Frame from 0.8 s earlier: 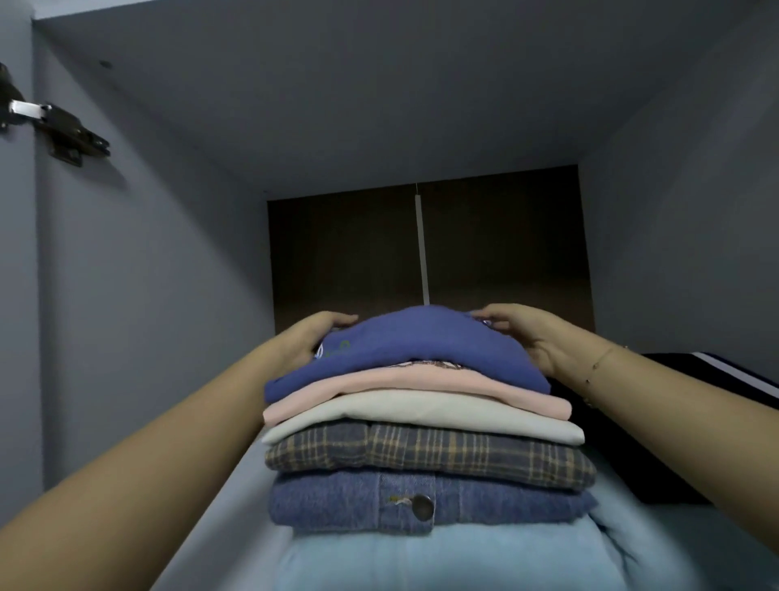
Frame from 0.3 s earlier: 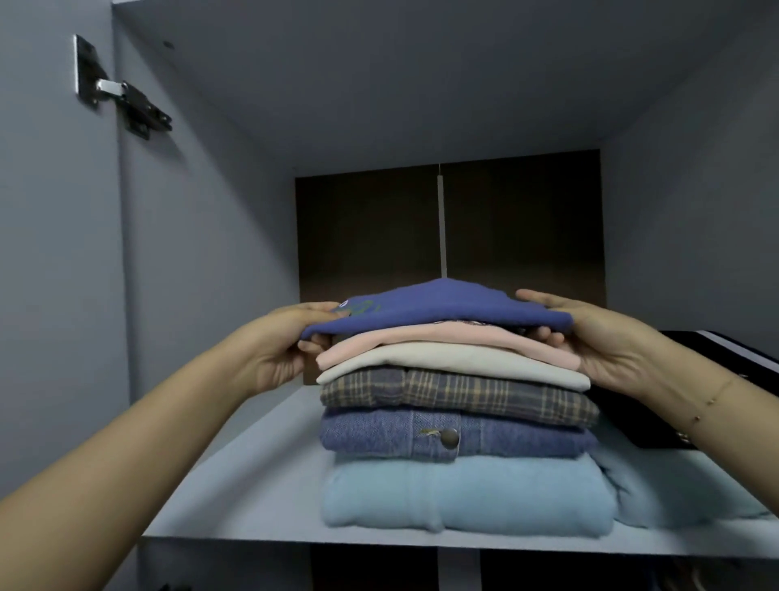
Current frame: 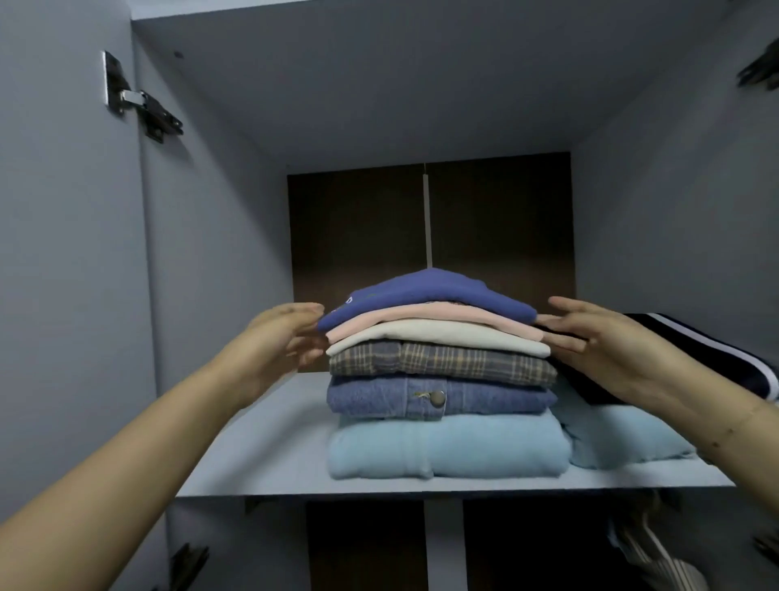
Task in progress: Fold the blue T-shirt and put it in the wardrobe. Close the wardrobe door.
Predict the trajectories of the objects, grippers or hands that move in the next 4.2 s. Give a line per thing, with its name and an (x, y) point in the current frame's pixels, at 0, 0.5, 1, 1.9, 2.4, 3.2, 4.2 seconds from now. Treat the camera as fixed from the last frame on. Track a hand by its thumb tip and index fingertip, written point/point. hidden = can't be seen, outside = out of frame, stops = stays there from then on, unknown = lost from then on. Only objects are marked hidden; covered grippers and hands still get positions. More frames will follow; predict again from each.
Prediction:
white wardrobe door with black handle: hidden outside outside outside outside outside (769, 470)
plain white wardrobe door: (73, 280) (73, 280) (73, 280) (73, 280) (73, 280) (99, 518) (290, 393)
left hand: (323, 314)/(330, 311) (418, 537)/(425, 431) unknown
right hand: (546, 326)/(538, 301) (643, 580)/(634, 431) unknown

